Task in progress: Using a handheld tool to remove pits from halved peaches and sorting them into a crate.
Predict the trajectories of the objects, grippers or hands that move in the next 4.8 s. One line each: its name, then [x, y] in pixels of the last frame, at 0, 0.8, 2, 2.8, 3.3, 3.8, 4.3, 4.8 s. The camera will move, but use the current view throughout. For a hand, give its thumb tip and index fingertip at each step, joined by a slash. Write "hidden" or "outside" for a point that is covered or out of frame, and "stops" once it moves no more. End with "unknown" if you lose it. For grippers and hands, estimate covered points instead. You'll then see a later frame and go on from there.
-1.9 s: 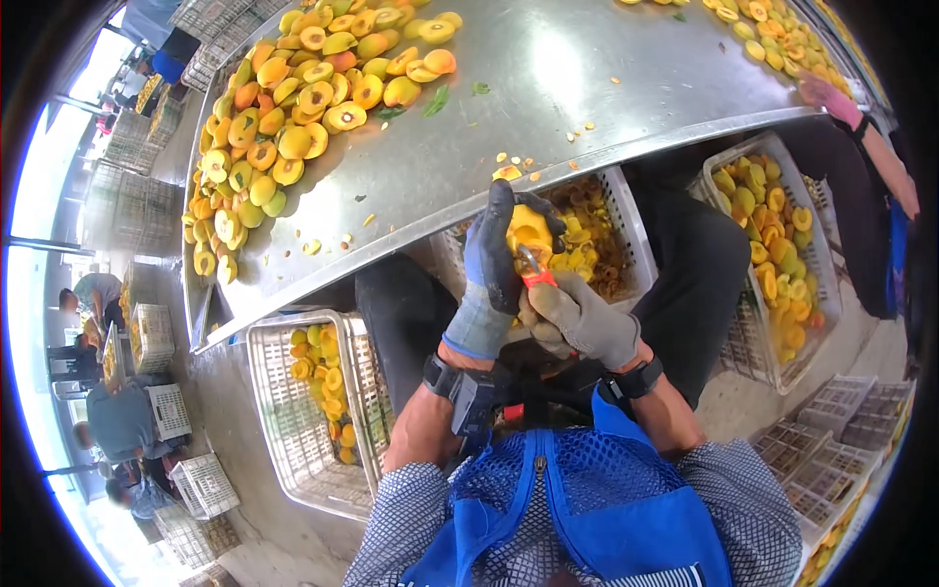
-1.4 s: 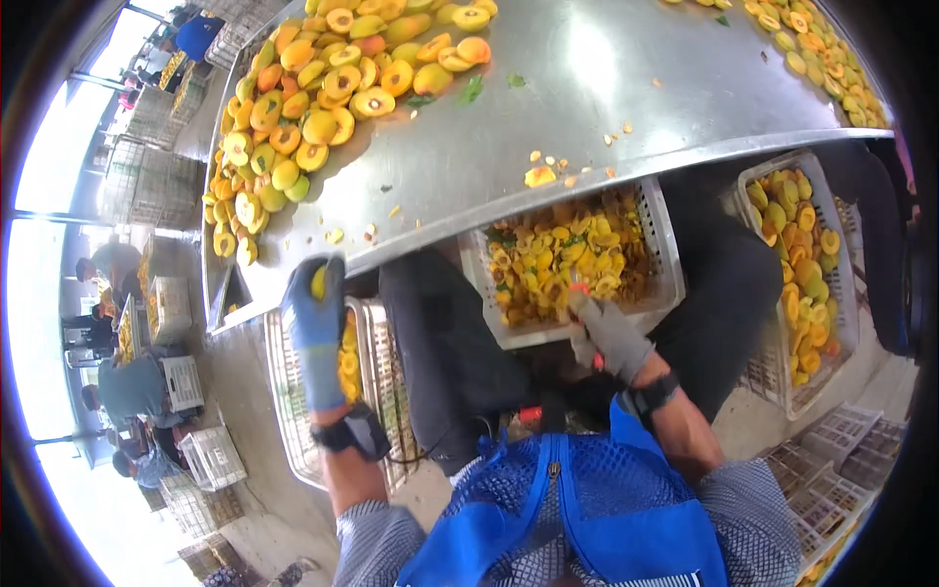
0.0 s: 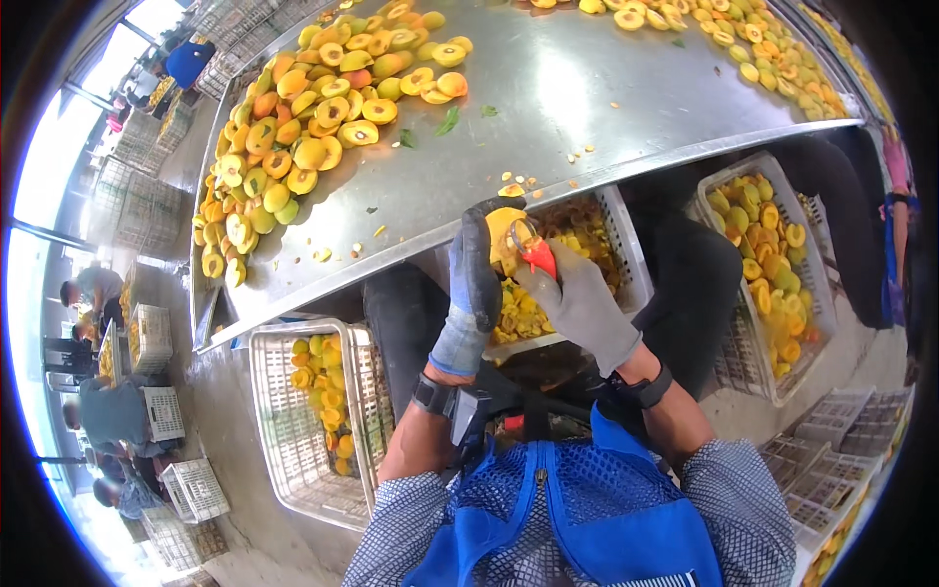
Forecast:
red-handled pitting tool: [538, 255] [535, 279] [534, 288] [554, 294] [533, 245] [533, 264] [530, 280] [535, 277]
yellow-orange peach half: [434, 92] [434, 92] [434, 92] [429, 91] [468, 189] [512, 243] [529, 252] [529, 251]
green leaf: [448, 122] [448, 122] [448, 122] [448, 122] [510, 173] [524, 178] stops
left hand: [462, 212]/[508, 201] [536, 224]/[539, 230] [480, 209]/[522, 218] [441, 98]/[420, 83] [469, 176]/[457, 165] [481, 209]/[517, 216] [528, 226]/[541, 247] [505, 213]/[540, 235]
right hand: [519, 275]/[536, 268] [524, 287]/[518, 318] [546, 292]/[537, 333] [545, 298]/[546, 323] [521, 260]/[521, 265] [517, 279]/[526, 270] [527, 288]/[527, 321] [540, 283]/[536, 324]

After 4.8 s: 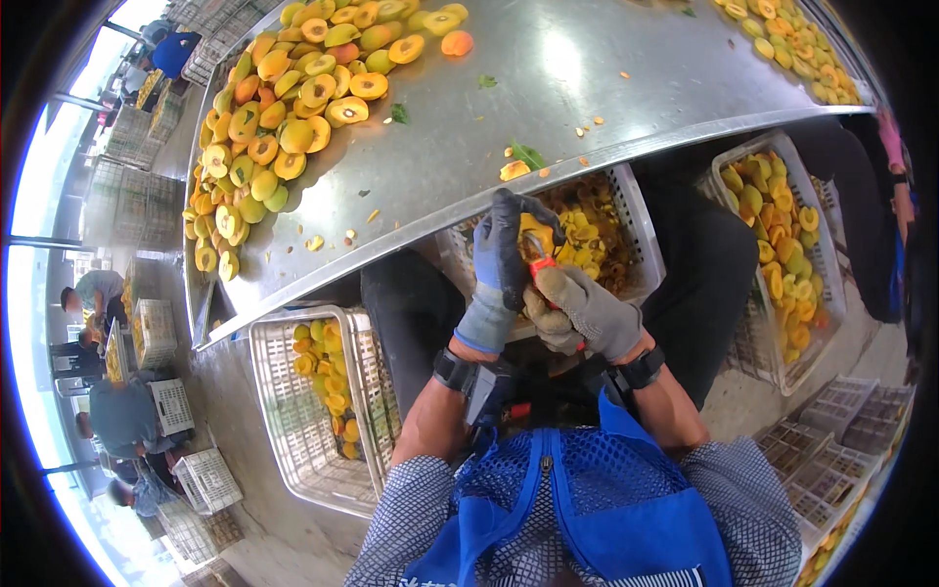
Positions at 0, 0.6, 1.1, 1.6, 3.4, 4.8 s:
red-handled pitting tool: [541, 266] [544, 288] [571, 275] [567, 278] [557, 240] [543, 258]
yellow-orange peach half: [534, 236] [528, 247] [358, 285] hidden hidden hidden
orange-red peach half: [456, 44] [456, 44] [456, 44] [456, 44] [535, 205] [539, 228]
left hand: [506, 195]/[546, 217] [477, 203]/[534, 222] [371, 267]/[371, 269] [413, 92]/[394, 80] [516, 191]/[525, 184] [528, 196]/[553, 208]
right hand: [547, 272]/[543, 315] [533, 301]/[541, 329] [561, 296]/[565, 303] [555, 285]/[560, 303] [542, 257]/[541, 265] [529, 265]/[529, 296]

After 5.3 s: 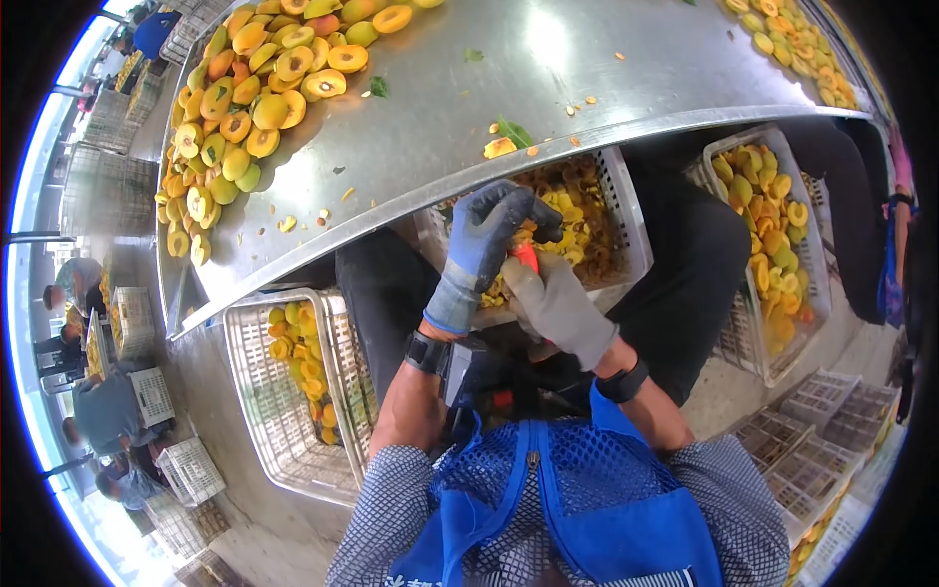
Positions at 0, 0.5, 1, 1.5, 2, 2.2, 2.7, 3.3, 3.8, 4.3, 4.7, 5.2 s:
red-handled pitting tool: [525, 257] [527, 275] [539, 263] [560, 230] [565, 226] [577, 225] [586, 220] [580, 218] [566, 225] [552, 234] [574, 229] [538, 247]
white plastic crate of peach halves: [299, 390] [299, 390] [299, 390] [286, 394] [309, 391] [309, 391] [309, 391] [309, 391] [305, 391] [316, 400] [285, 430] [285, 430]
orange-red peach half: [525, 230] [527, 246] [529, 231] [279, 315] hidden hidden hidden hidden hidden hidden hidden hidden
orange peach half: hidden hidden hidden hidden [443, 420] [443, 420] [454, 415] [410, 402] hidden hidden hidden hidden
left hand: [519, 190]/[536, 209] [513, 203]/[541, 228] [498, 179]/[539, 203] [273, 290]/[285, 285] [408, 376]/[405, 371] [435, 398]/[425, 393] [447, 397]/[431, 395] [427, 397]/[411, 391] [363, 398]/[354, 400] [396, 402]/[387, 400] [229, 261]/[217, 255] [229, 202]/[210, 201]
right hand: [509, 265]/[511, 293] [535, 271]/[532, 317] [532, 266]/[534, 306] [552, 233]/[561, 254] [558, 235]/[569, 253] [567, 231]/[579, 250] [569, 229]/[588, 236] [569, 230]/[579, 232] [552, 233]/[563, 246] [545, 240]/[551, 251] [559, 242]/[561, 245] [523, 254]/[532, 259]

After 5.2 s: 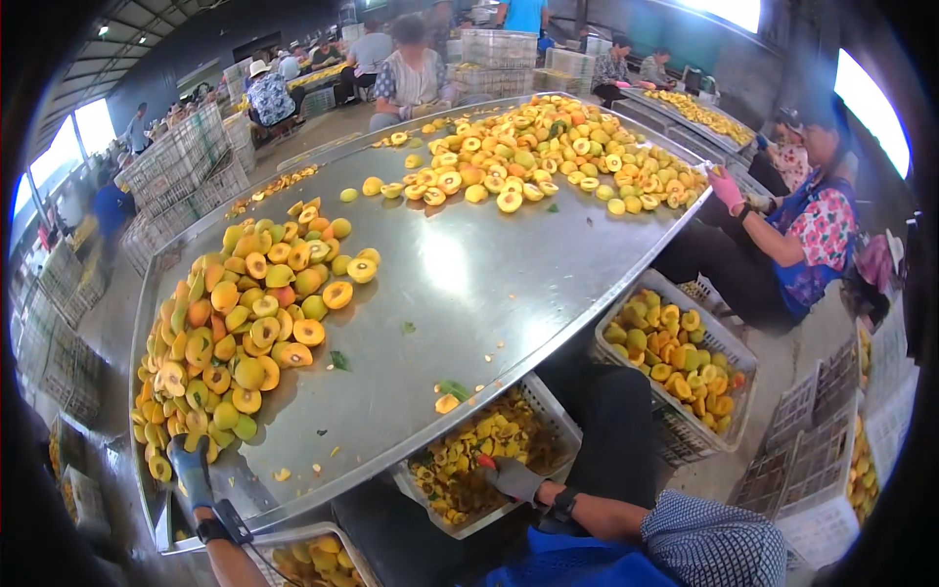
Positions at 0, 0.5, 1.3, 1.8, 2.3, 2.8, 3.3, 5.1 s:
red-handled pitting tool: [486, 462] [439, 474] [466, 474] [466, 487] [466, 484] [468, 498] [482, 496] [485, 474]
yellow-green peach half: [194, 440] [329, 485] [435, 467] [428, 470] [444, 464] [456, 481] [472, 469] hidden
left hand: [196, 448]/[176, 441] [328, 480]/[310, 464] [427, 460]/[422, 445] [435, 452]/[438, 447] [439, 445]/[449, 445] [441, 460]/[460, 458] [448, 449]/[468, 448] [264, 426]/[254, 416]
right hand: [476, 472]/[484, 474] [437, 489]/[431, 481] [462, 492]/[464, 483] [455, 501]/[459, 500] [461, 497]/[464, 505] [475, 501]/[489, 530] [489, 495]/[503, 526] [481, 481]/[487, 499]

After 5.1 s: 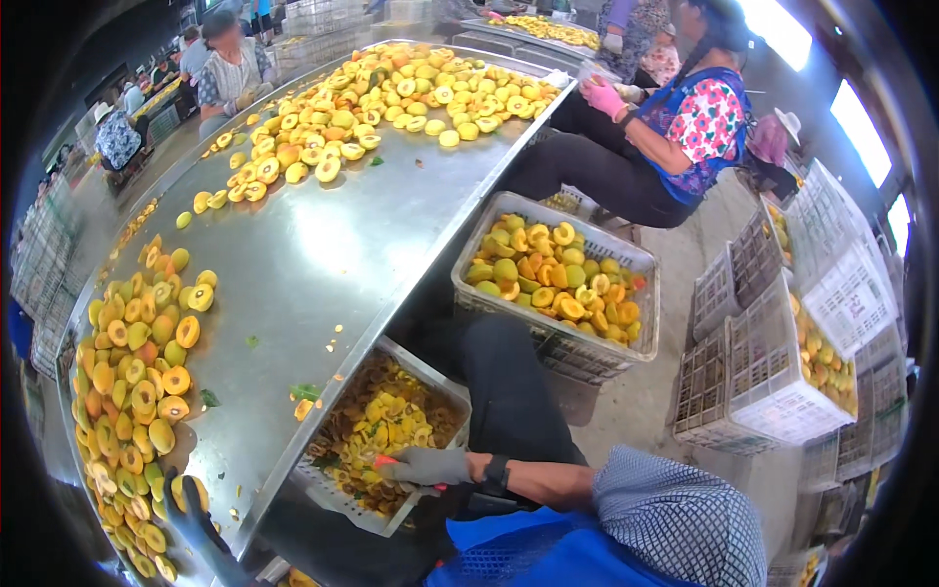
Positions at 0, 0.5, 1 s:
yellow peach half: [189, 495] [332, 473] [349, 466]
left hand: [186, 483]/[176, 476] [292, 479]/[307, 457] [308, 473]/[323, 453]

